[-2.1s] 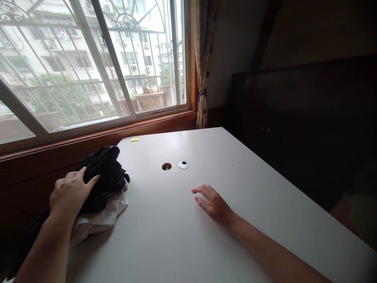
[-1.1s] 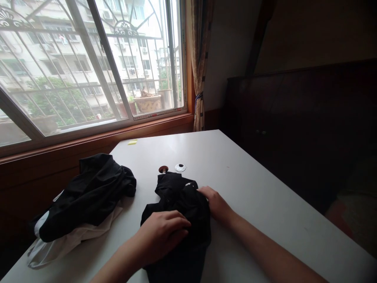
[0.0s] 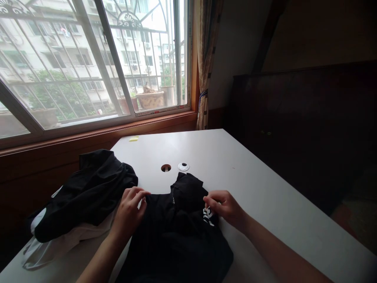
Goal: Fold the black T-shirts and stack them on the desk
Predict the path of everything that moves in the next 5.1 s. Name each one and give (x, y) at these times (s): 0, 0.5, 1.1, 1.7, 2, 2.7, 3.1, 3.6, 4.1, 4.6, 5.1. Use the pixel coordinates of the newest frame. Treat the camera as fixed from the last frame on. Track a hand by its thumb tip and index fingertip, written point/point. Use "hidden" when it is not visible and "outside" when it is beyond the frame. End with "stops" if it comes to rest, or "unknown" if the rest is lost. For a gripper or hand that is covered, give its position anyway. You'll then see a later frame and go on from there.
black T-shirt with white LIFE print: (180, 236) (181, 239) (196, 243) (200, 249) (193, 245) (190, 240) (196, 243) (203, 247) (188, 242) (195, 243) (181, 222)
left hand: (144, 200)/(151, 196) (165, 222)/(170, 225) (181, 268)/(188, 246) (177, 264)/(189, 257) (165, 217)/(167, 208) (161, 204)/(166, 194) (178, 249)/(186, 219) (161, 223)/(168, 203) (153, 199)/(150, 185) (149, 229)/(155, 198) (121, 184)/(107, 171)
right hand: (205, 199)/(206, 210) (202, 205)/(198, 205) (205, 201)/(198, 192) (208, 198)/(205, 191) (209, 195)/(213, 194) (231, 173)/(231, 177) (221, 179)/(220, 183) (223, 183)/(220, 188) (228, 183)/(222, 175) (247, 175)/(246, 174) (248, 168)/(245, 158)

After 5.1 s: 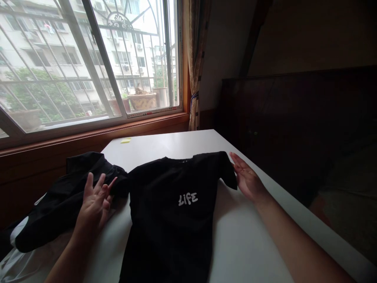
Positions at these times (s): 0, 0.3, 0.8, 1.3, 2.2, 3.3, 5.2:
black T-shirt with white LIFE print: (172, 220) (169, 222) (169, 223) (169, 220) (156, 212) (179, 212) (174, 227)
left hand: (112, 186)/(96, 173) (131, 197)/(131, 192) (145, 227)/(159, 205) (147, 221)/(168, 211) (133, 192)/(136, 190) (143, 197)/(132, 182) unknown
right hand: (234, 165)/(232, 156) (220, 175)/(219, 173) (206, 198)/(210, 203) (199, 210)/(192, 184) (195, 205)/(194, 202) (210, 180)/(213, 187) outside/(223, 245)

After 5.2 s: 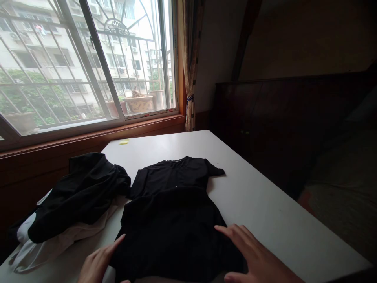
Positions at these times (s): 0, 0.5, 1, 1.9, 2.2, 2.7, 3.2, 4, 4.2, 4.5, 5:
black T-shirt with white LIFE print: (174, 219) (178, 227) (181, 226) (180, 220) (180, 216) (179, 218) (181, 218) (192, 222) (197, 225) (200, 226) (198, 228)
right hand: (232, 270)/(218, 231) (264, 241)/(250, 231) (244, 221)/(237, 216) (218, 171)/(220, 168) (223, 156)/(228, 155) (218, 166)/(221, 157) (232, 167)/(229, 159) (211, 184)/(208, 174) (217, 191)/(212, 179) (228, 193)/(225, 182) (241, 184)/(236, 176)

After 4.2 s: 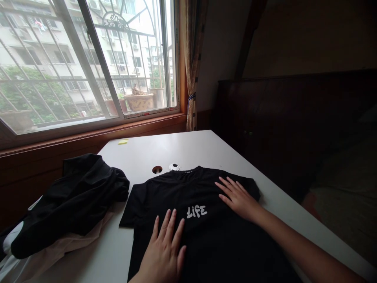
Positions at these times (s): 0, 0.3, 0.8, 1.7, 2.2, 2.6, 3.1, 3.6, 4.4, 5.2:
black T-shirt with white LIFE print: (199, 234) (202, 236) (200, 237) (191, 231) (193, 231) (202, 232) (208, 233) (206, 233) (208, 239) (202, 237)
left hand: (182, 244)/(186, 219) (192, 271)/(192, 232) (174, 192)/(169, 181) (154, 185)/(146, 177) (170, 193)/(166, 182) (176, 200)/(172, 186) (161, 194)/(152, 186) (141, 201)/(139, 188) (173, 198)/(173, 187) (160, 187)/(159, 177)
right hand: (220, 197)/(215, 183) (233, 199)/(229, 186) (246, 190)/(240, 181) (199, 180)/(201, 170) (202, 180)/(202, 172) (211, 182)/(210, 174) (218, 183)/(216, 173) (218, 182)/(217, 173) (210, 188)/(206, 179) (180, 179)/(179, 175)

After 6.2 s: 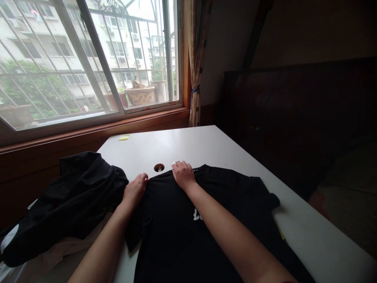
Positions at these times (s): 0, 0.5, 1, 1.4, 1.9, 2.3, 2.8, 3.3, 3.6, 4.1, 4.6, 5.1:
black T-shirt with white LIFE print: (204, 234) (204, 235) (203, 235) (204, 238) (204, 238) (203, 238) (202, 237) (200, 239) (196, 237) (190, 231) (189, 222) (185, 212)
left hand: (148, 180)/(148, 181) (144, 179)/(145, 176) (160, 187)/(164, 181) (160, 187)/(162, 178) (154, 185)/(156, 179) (162, 188)/(160, 179) (178, 195)/(174, 181) (167, 193)/(163, 180) (162, 190)/(159, 178) (156, 183)/(154, 173) (156, 176)/(153, 167) (155, 169)/(153, 162)
right hand: (174, 170)/(172, 169) (167, 182)/(166, 181) (171, 179)/(164, 177) (173, 178)/(169, 178) (211, 178)/(207, 170) (206, 178)/(205, 167) (210, 178)/(207, 168) (240, 178)/(236, 171) (240, 185)/(236, 182) (227, 182)/(223, 172) (221, 173)/(216, 164) (216, 167)/(212, 159)

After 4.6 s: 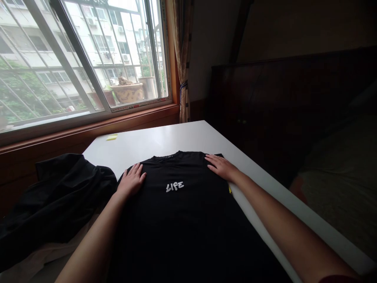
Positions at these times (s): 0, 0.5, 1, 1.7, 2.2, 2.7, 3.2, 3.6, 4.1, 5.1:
black T-shirt with white LIFE print: (178, 215) (175, 206) (174, 204) (175, 209) stops
left hand: (145, 174)/(142, 165) (144, 167)/(142, 160) (143, 165)/(141, 157) (224, 215)/(229, 203) (249, 249)/(252, 220) (250, 261)/(259, 239) (244, 236)/(250, 217) (239, 228)/(234, 227) stops
right hand: (208, 166)/(204, 158) (204, 160)/(200, 153) (208, 154)/(204, 152) (216, 174)/(216, 173) (220, 172)/(216, 170) (220, 171)/(217, 171) (218, 168)/(217, 169) (219, 168)/(217, 168) (220, 171)/(221, 173) (219, 185)/(221, 187)

